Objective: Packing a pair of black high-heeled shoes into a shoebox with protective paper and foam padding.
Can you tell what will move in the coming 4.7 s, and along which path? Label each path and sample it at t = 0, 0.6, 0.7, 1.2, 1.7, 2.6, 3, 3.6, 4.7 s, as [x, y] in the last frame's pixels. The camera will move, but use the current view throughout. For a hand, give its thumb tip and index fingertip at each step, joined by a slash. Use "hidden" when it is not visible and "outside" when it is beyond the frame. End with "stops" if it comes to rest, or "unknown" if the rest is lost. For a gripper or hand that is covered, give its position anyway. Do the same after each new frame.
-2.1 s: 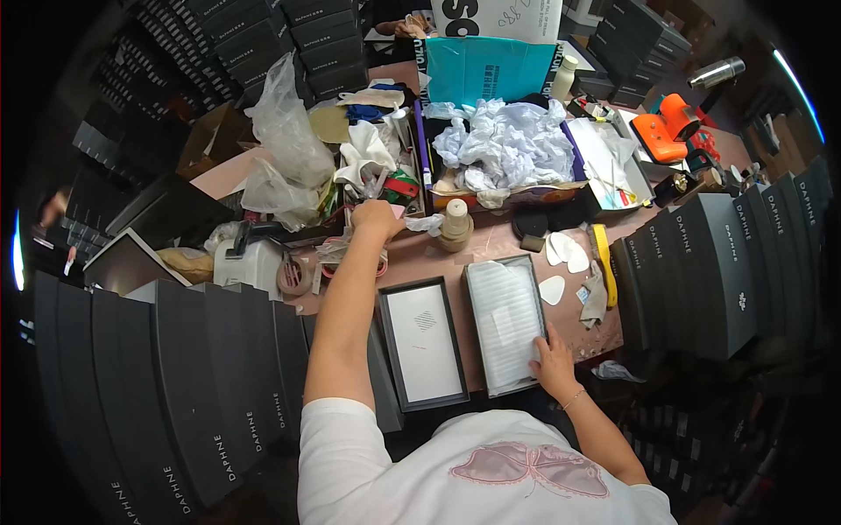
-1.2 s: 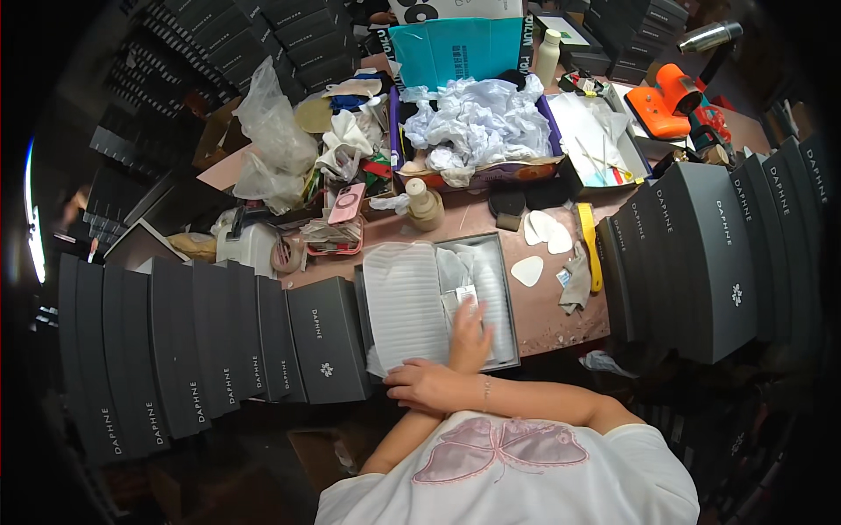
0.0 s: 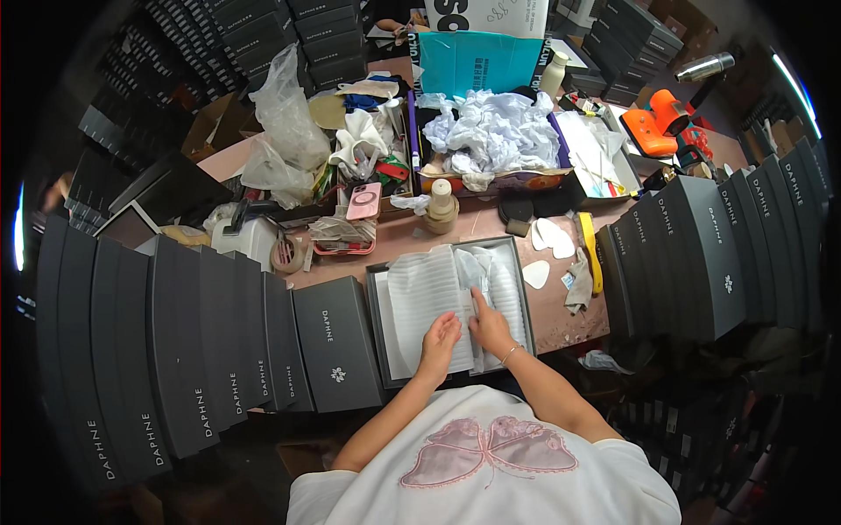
ribbed white foam sheet: [423, 304] [423, 304] [423, 304] [423, 304] [423, 304] [423, 304] [423, 304] [442, 300] [447, 308]
white paper product tags: [465, 325] [460, 339] [452, 340] [442, 335] [440, 322] [467, 318] [478, 316] stops
translucent white shoe bag: [484, 278] [486, 285] [481, 288] [490, 299] [520, 293] [563, 280] stops
translucent white shoe bag: hidden hidden hidden hidden [482, 308] [492, 287] [508, 287] [522, 284] [475, 286]
left hand: [457, 324]/[452, 311] [459, 332]/[473, 330] [449, 335]/[462, 334] [441, 330]/[451, 326] [440, 316]/[450, 311] [488, 316]/[476, 315] [553, 333]/[553, 311] [456, 294]/[449, 292] [451, 318]/[459, 305]
right hand: [473, 318]/[479, 289] [480, 323]/[486, 310] [477, 318]/[484, 307] [514, 295]/[497, 294] [530, 281]/[499, 293] [530, 292]/[527, 285] [527, 383]/[516, 378] [541, 288]/[547, 259] [483, 291]/[485, 261]

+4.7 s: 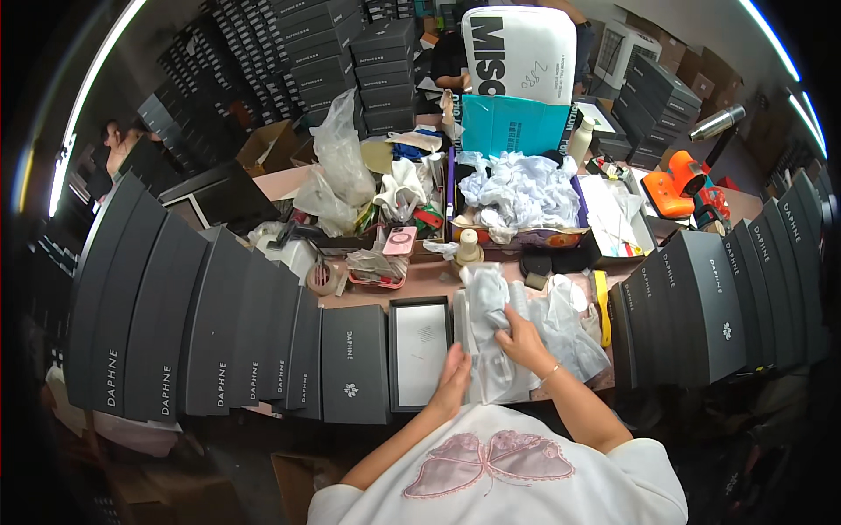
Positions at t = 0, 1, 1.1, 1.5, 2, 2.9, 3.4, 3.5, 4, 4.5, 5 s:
ribbed white foam sheet: [463, 339] [503, 322] stops
translucent white shoe bag: [572, 335] [572, 335] [572, 335] [572, 335] [572, 335] [572, 335] [572, 335] [572, 335] [565, 325] [494, 316] [458, 293]
translucent white shoe bag: [491, 328] [435, 366] [401, 318] [417, 319] stops
black high-heeled shoe with buckle: hidden [520, 387] [515, 370] [475, 361] [452, 379] [423, 356] stops
black high-heeled shoe with buckle: hidden hidden hidden hidden hidden hidden hidden hidden hidden [506, 325] [544, 349]
small wad of white stuffing paper: hidden hidden [511, 356] [477, 338] [458, 356] [533, 227] [496, 222] hidden hidden hidden hidden
left hand: [464, 351]/[474, 343] [379, 344]/[380, 340] [336, 320]/[335, 316] [446, 335]/[487, 336] [428, 352]/[462, 350] [406, 345]/[392, 338] [454, 381]/[448, 374] [460, 373]/[454, 366] [515, 360]/[509, 347] [436, 304]/[453, 297] [406, 256]/[420, 250]
right hand: [499, 333]/[504, 307] [536, 404]/[533, 384] [550, 398]/[549, 388] [498, 408]/[497, 391] [464, 365]/[463, 355] [538, 232]/[539, 222] [502, 230]/[503, 230] [515, 224]/[517, 223] [569, 354]/[567, 345] [577, 330]/[582, 308] [544, 380]/[547, 358]

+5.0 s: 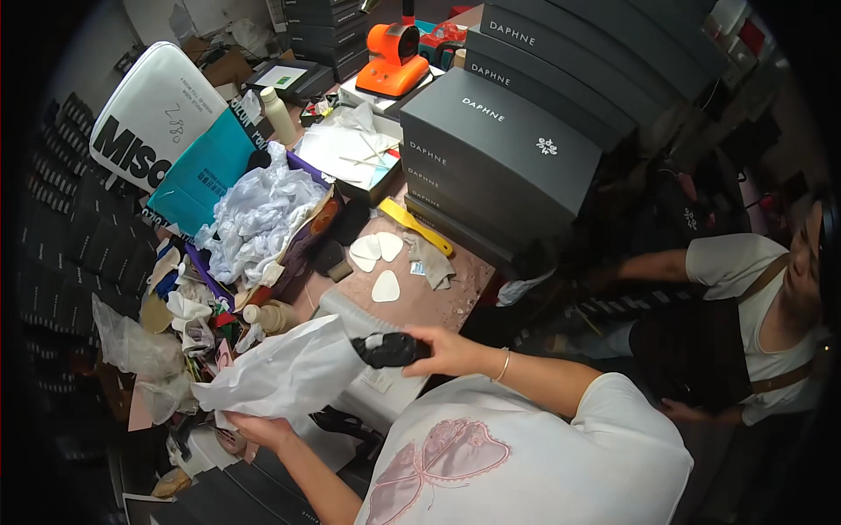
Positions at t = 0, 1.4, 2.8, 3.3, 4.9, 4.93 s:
translucent white shoe bag: [285, 373] [326, 349] stops
black high-heeled shoe with buckle: [378, 350] [370, 370] [383, 367] [389, 369] [368, 414] [370, 411]
left hand: [226, 397]/[231, 375] [391, 373]/[390, 364] [399, 372]/[386, 364] [406, 375]/[393, 364] [300, 402]/[312, 388] [302, 402]/[314, 390]
right hand: [406, 375]/[391, 351] [356, 367]/[349, 360] [376, 362]/[374, 358] [387, 359]/[378, 359] [348, 440]/[362, 425] [348, 441]/[359, 424]

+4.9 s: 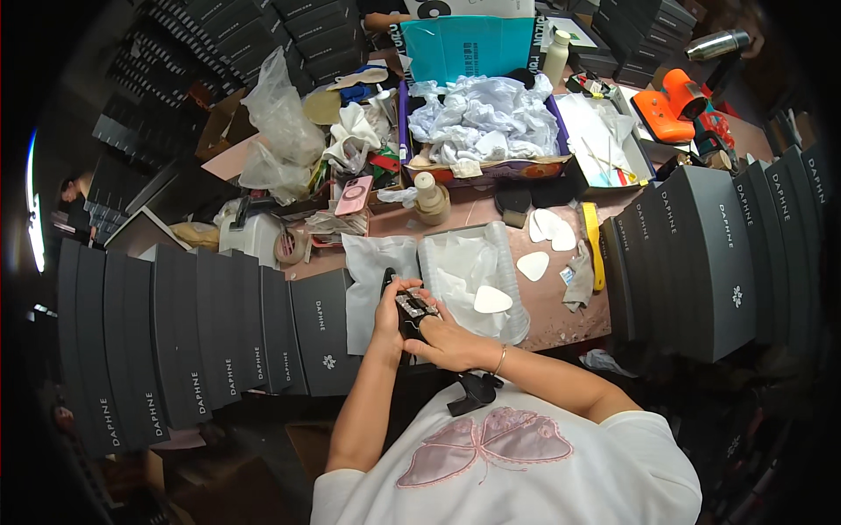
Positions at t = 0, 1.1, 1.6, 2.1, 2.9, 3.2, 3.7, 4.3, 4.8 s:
black high-heeled shoe with buckle: [440, 341] [418, 339] [426, 327] [445, 325] [490, 306] [501, 295] [528, 300] stops
white teardrop-shaped foam pad: [532, 265] [532, 265] [532, 265] [532, 265] [528, 267] [535, 264] [555, 245] [537, 230] [551, 226]
white teardrop-shaped foam pad: [493, 299] [476, 300] [440, 303] [440, 309] [490, 292] [498, 278] [526, 293] [528, 282] [528, 282]
left hand: [397, 282]/[414, 283] [369, 278]/[393, 278] [386, 293]/[420, 285] [408, 288]/[441, 284] [471, 273]/[491, 275] [503, 283]/[502, 278] [533, 300]/[516, 289] [482, 302]/[474, 289] [484, 310]/[479, 295]
right hand: [404, 346]/[419, 341] [465, 326]/[457, 313] [468, 309]/[464, 300] [457, 328]/[453, 322] [536, 279]/[540, 255] [539, 270]/[543, 260] [556, 252]/[560, 242] [542, 237]/[549, 226] [556, 227]/[555, 221]

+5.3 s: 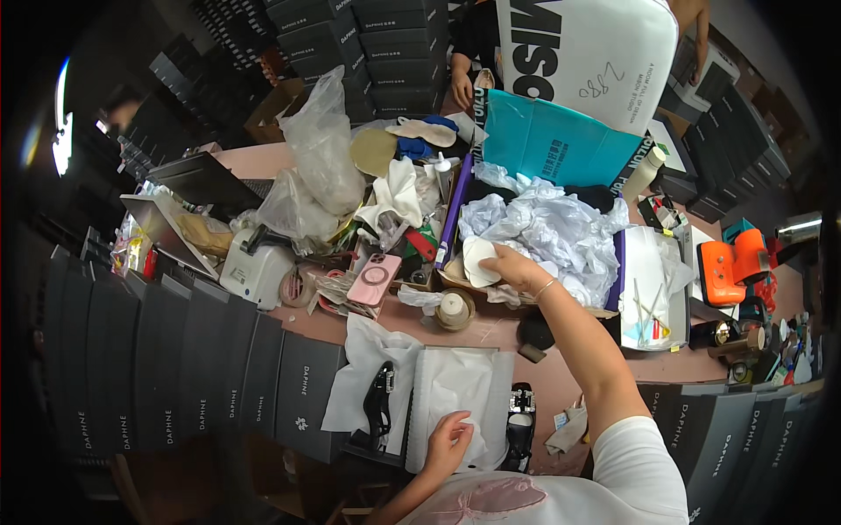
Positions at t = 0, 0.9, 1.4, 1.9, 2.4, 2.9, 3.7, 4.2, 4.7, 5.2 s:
black high-heeled shoe with buckle: [378, 404] [382, 391] [377, 447] [393, 445] [404, 444] [403, 446] [381, 444] [386, 422] [377, 399] [377, 399]
left hand: [470, 429]/[468, 414] [386, 402]/[363, 380] [374, 455]/[365, 415] [394, 461]/[374, 417] [394, 447]/[402, 428] [359, 410]/[379, 398] [346, 381]/[376, 386] [357, 361]/[379, 358] [501, 475]/[510, 461] [504, 486]/[517, 469]
right hand: [481, 260]/[477, 252] [477, 336]/[472, 321] [379, 436]/[381, 431] [400, 441]/[401, 436] [492, 415]/[498, 399] [366, 444]/[390, 433] [342, 457]/[374, 429] [513, 420]/[516, 406] [514, 421]/[516, 418] [518, 417]/[520, 415]

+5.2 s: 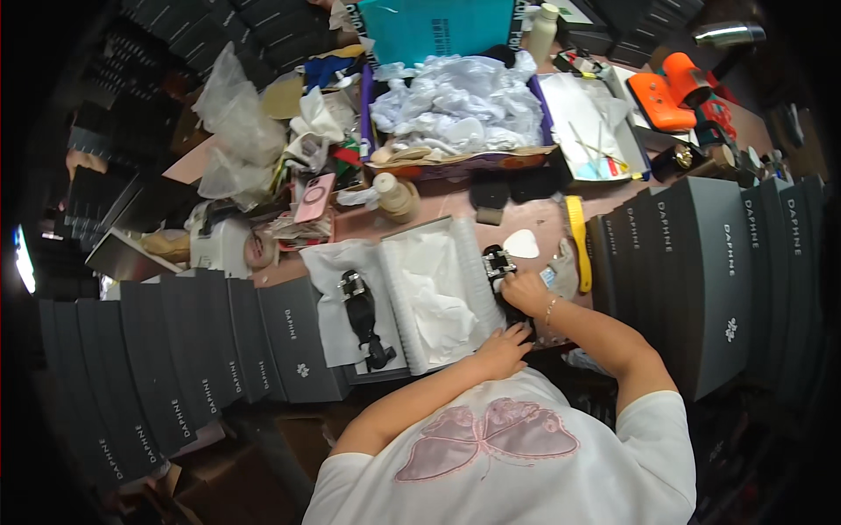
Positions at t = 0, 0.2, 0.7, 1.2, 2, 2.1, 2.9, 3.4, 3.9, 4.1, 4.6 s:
crumpled white tissue sheet: hidden hidden hidden hidden hidden hidden [485, 101] [483, 91] [479, 84] [490, 64] [485, 163]
left hand: [523, 367]/[529, 345] [525, 366]/[531, 346] [524, 357]/[530, 340] [491, 341]/[491, 320] [411, 335]/[406, 322] [416, 331]/[411, 317] [469, 124]/[467, 85] [466, 122]/[463, 83] [474, 153]/[471, 133] [473, 156]/[469, 134] [437, 133]/[447, 129]
right hand: [510, 290]/[512, 288] [510, 291]/[513, 290] [541, 244]/[543, 241] [530, 240]/[530, 226] [408, 175]/[413, 143] [410, 164]/[415, 133] [503, 109]/[501, 97] [504, 103]/[503, 100] [501, 80]/[496, 67] [519, 58]/[522, 53] [519, 153]/[508, 144]

